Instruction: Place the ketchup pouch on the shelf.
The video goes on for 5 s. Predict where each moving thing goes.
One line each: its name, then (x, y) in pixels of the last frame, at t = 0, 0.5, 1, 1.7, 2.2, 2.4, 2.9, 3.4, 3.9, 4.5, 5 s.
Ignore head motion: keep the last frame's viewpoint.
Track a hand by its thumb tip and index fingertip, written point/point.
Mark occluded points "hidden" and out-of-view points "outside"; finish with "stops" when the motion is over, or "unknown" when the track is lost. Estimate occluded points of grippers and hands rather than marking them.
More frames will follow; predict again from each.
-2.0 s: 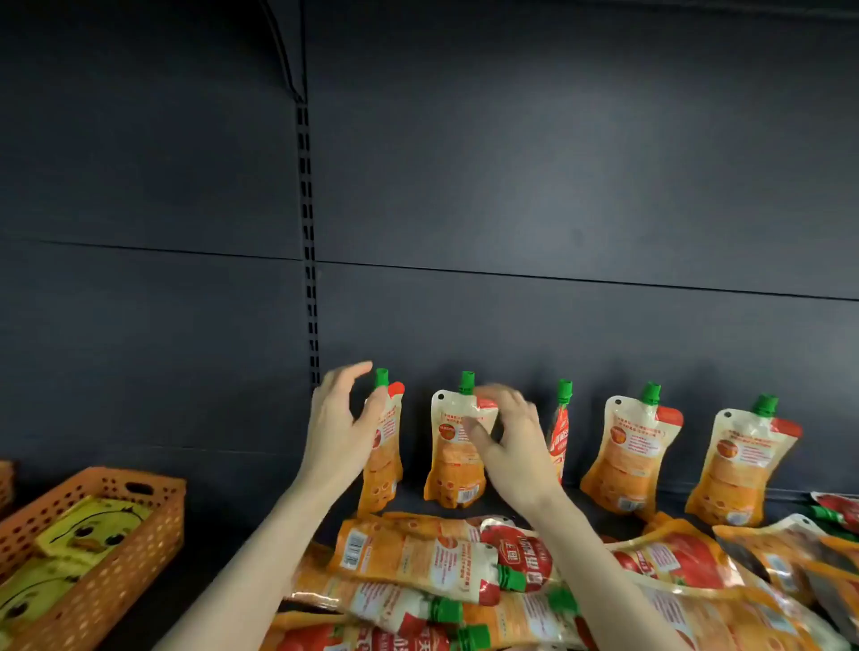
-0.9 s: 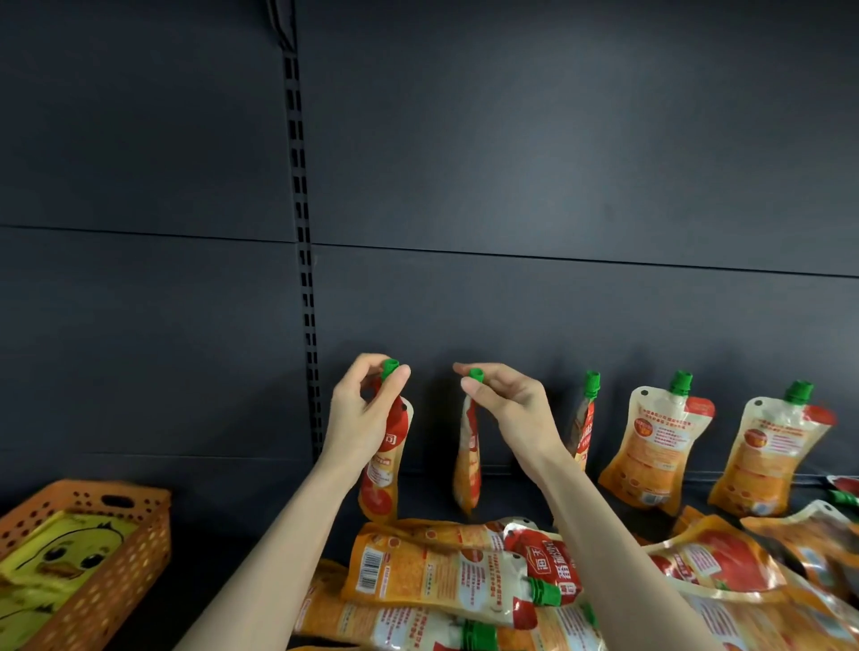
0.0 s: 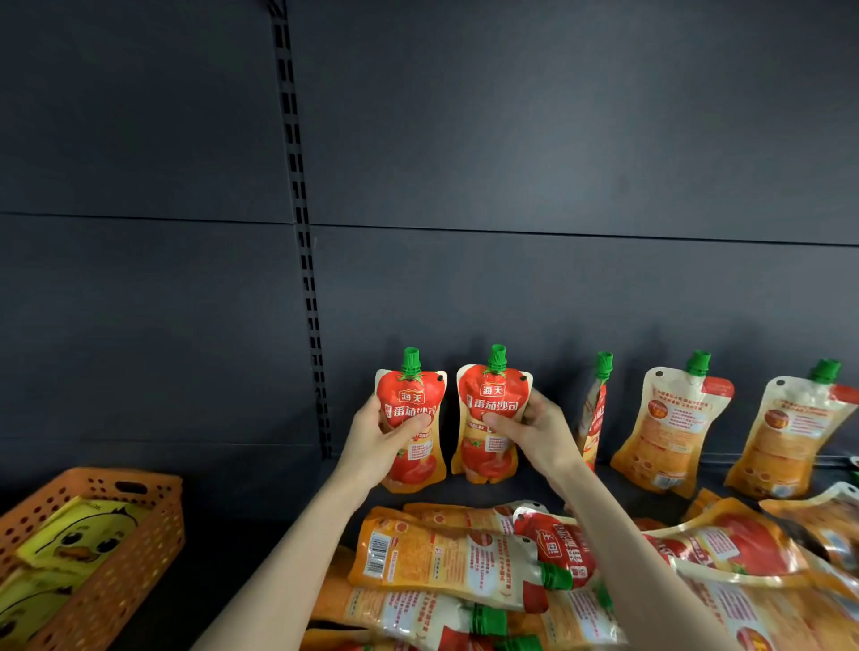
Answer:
ketchup pouch with green cap: (592, 419) (592, 419) (592, 419) (607, 423) (613, 436) (610, 436) (602, 437) (593, 436) stops
ketchup pouch with green cap: (674, 428) (674, 428) (674, 428) (674, 428) (675, 430) (679, 432) (667, 438) (654, 426) (658, 427) (669, 423) (669, 423)
left hand: (428, 414)/(412, 390) (426, 431)/(412, 395) (422, 420)/(408, 400) (627, 392)/(596, 382) (618, 398)/(598, 387) (612, 399)/(591, 385) (614, 434)/(601, 411) (607, 441)/(582, 408) (603, 445)/(568, 418) (740, 446)/(728, 436) (809, 421)/(765, 400)
right hand: (482, 417)/(491, 392) (481, 427)/(502, 388) (522, 424)/(538, 398) (705, 392)/(712, 363) (682, 374)/(667, 352) (689, 370)/(670, 362) (667, 430)/(666, 396) (656, 435)/(656, 398) (658, 435)/(664, 404) (846, 438)/(837, 429) (820, 421)/(811, 418)

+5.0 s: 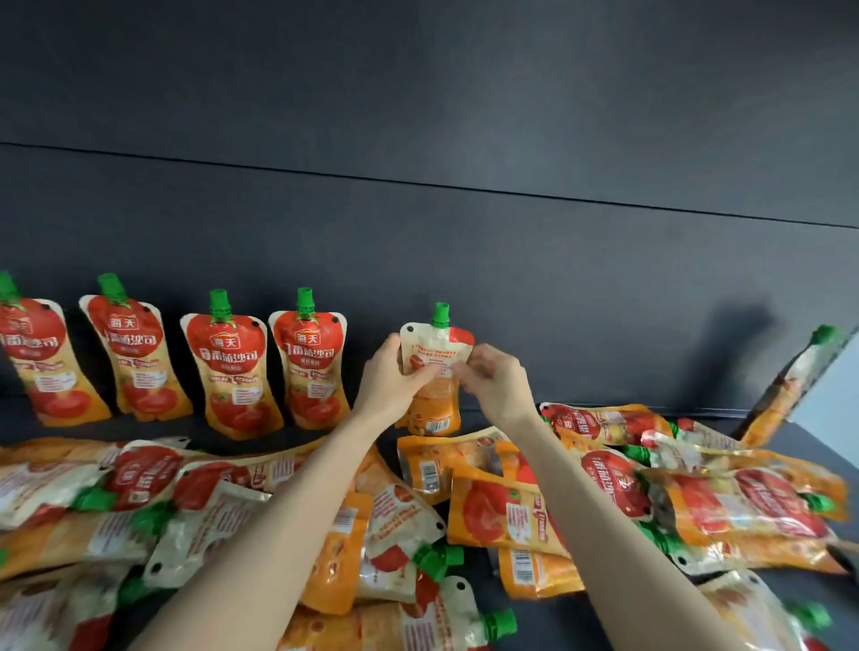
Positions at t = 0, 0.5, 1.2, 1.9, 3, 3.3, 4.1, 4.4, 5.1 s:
ketchup pouch with green cap: (434, 376) (426, 378) (421, 374) (418, 380) (409, 380) (413, 381) (420, 382) (415, 355) (415, 355)
ketchup pouch with green cap: (454, 459) (458, 459) (503, 391) (478, 380) (488, 379) (492, 375) (487, 373) (487, 349) (487, 349)
ketchup pouch with green cap: (517, 517) (517, 517) (517, 517) (517, 517) (517, 517) (517, 517) (517, 517) (517, 517) (538, 503)
ketchup pouch with green cap: (591, 477) (591, 477) (591, 477) (591, 477) (591, 477) (591, 477) (591, 477) (591, 477) (619, 481)
left hand: (441, 362)/(419, 343) (430, 365)/(416, 342) (430, 352)/(409, 344) (432, 314)/(438, 314) (420, 360)/(401, 329) (424, 381)/(411, 347) (422, 380)/(399, 362) (460, 414)/(450, 407) (558, 512)/(528, 457)
right hand: (454, 363)/(453, 361) (470, 441)/(492, 421) (500, 340)/(499, 331) (482, 329)/(477, 316) (483, 367)/(501, 348) (486, 379)/(495, 348) (485, 379)/(501, 365) (551, 428)/(558, 414) (592, 484)/(607, 454)

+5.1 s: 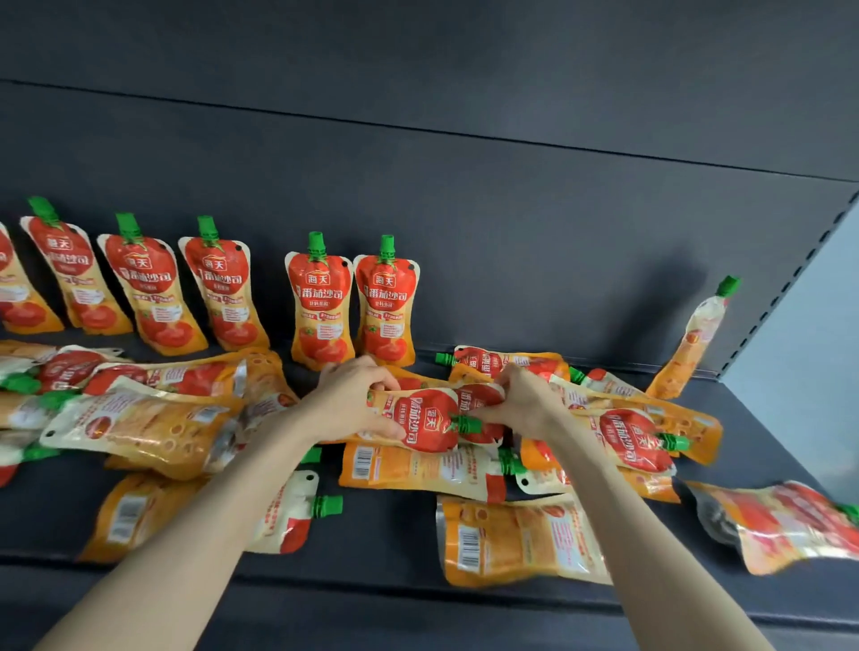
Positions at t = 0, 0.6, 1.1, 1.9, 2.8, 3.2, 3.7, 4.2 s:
ketchup pouch with green cap: (396, 419) (365, 363) (327, 341) (326, 338) stops
ketchup pouch with green cap: (476, 407) (438, 362) (395, 348) (397, 341) stops
left hand: (410, 427)/(402, 382) (383, 365)/(375, 336) (333, 346)/(325, 308) (331, 348)/(319, 308) (314, 347)/(292, 329) (340, 357)/(322, 347) (536, 359)/(527, 355) (511, 368)/(467, 334)
right hand: (463, 411)/(492, 389) (455, 343)/(464, 320) (382, 319)/(400, 293) (388, 352)/(406, 322) (458, 366)/(463, 356) (505, 367)/(500, 363) (588, 361)/(586, 358) (540, 363)/(554, 342)

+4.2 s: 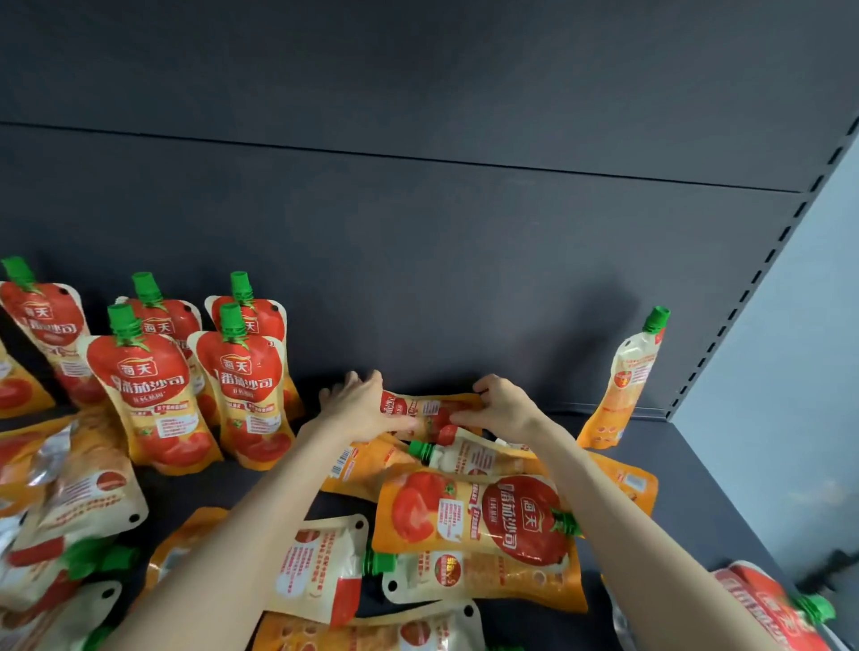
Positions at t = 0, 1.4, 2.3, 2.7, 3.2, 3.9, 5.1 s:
ketchup pouch with green cap: (483, 458) (463, 414) (391, 364) (402, 369) (401, 367) (387, 368) (382, 369)
ketchup pouch with green cap: (427, 413) (512, 378) (469, 370) (469, 374) (469, 373) (465, 372) (462, 372)
left hand: (416, 418)/(374, 376) (441, 372)/(435, 376) (400, 352)/(386, 334) (418, 350)/(411, 321) (429, 362)/(382, 330) (400, 381)/(371, 346) (397, 384)/(368, 347)
right hand: (450, 413)/(474, 382) (533, 390)/(530, 392) (459, 360)/(480, 331) (462, 366)/(468, 345) (455, 377)/(466, 349) (458, 387)/(469, 350) (504, 395)/(511, 377)

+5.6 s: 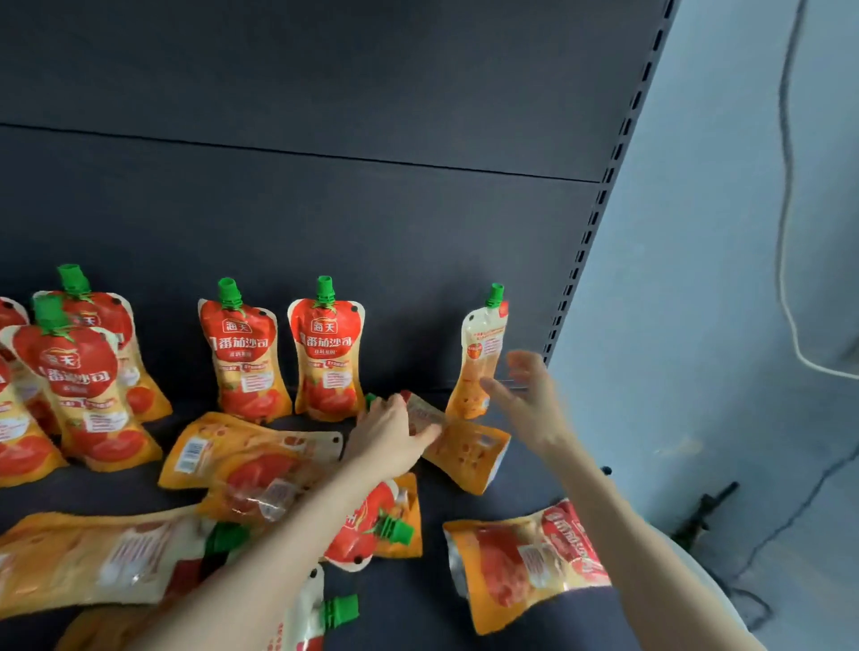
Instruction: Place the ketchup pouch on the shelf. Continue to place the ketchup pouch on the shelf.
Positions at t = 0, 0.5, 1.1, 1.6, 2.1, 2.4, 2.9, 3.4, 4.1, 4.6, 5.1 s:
ketchup pouch with green cap: (454, 443) (460, 441) (442, 383) (443, 382) (436, 388) (437, 390) (434, 369) (428, 368) (436, 363) stops
ketchup pouch with green cap: (479, 357) (493, 364) (518, 373) (522, 371) (516, 378) (514, 384) (503, 361) (500, 362) (508, 356) stops
ketchup pouch with green cap: (530, 560) (530, 560) (530, 560) (530, 560) (530, 560) (530, 560) (530, 560) (530, 560) (530, 560) (529, 615) (468, 627)
left hand: (440, 419)/(405, 406) (446, 420)/(371, 393) (444, 361)/(433, 321) (458, 313)/(468, 296) (457, 319)/(434, 305) (453, 397)/(439, 355) (440, 392)/(425, 352) (433, 391)/(420, 355) (440, 463)/(434, 437) (508, 602)/(474, 555) outside/(409, 612)
right hand: (480, 374)/(501, 354) (485, 377)/(488, 362) (515, 351)/(524, 349) (524, 307)/(510, 300) (506, 316)/(521, 317) (503, 370)/(500, 351) (485, 377)/(495, 350) (485, 378)/(494, 351) (525, 444)/(522, 426) (526, 601)/(503, 577) (465, 633)/(521, 520)

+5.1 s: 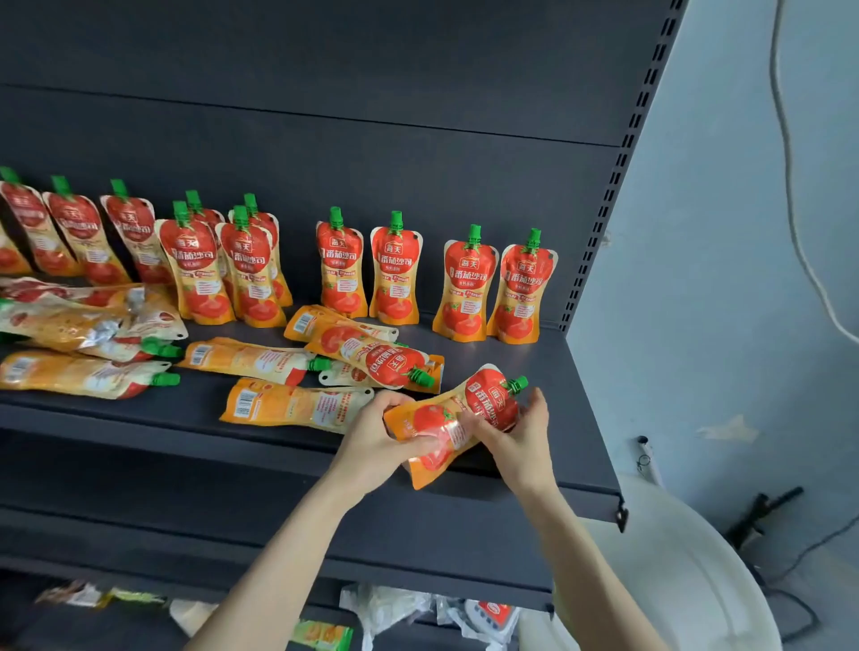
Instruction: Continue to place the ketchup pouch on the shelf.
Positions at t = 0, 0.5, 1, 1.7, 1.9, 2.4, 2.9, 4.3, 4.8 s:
ketchup pouch with green cap: (454, 420) (461, 395) (461, 400) (525, 316) (523, 322) (522, 318) stops
ketchup pouch with green cap: (369, 353) (369, 357) (382, 339) (463, 311) (463, 315) (461, 312) stops
ketchup pouch with green cap: (246, 360) (246, 360) (246, 360) (246, 360) (246, 360) (246, 360) (246, 360) (249, 336) (267, 305)
ketchup pouch with green cap: (336, 325) (336, 325) (336, 325) (336, 325) (336, 325) (336, 325) (336, 325) (338, 312) (321, 295)
left hand: (440, 440)/(418, 402) (382, 353)/(377, 325) (397, 364)/(392, 326) (475, 294)/(453, 288) (472, 325)/(457, 301) (468, 327)/(451, 308) (389, 349)/(389, 340) (263, 333)/(265, 313) (269, 275)/(264, 258)
right hand: (449, 414)/(510, 386) (452, 363)/(463, 362) (455, 365)/(467, 363) (522, 307)/(528, 292) (511, 339)/(524, 317) (507, 338)/(527, 320) (484, 356)/(484, 351) (356, 315)/(369, 293) (324, 237)/(320, 233)

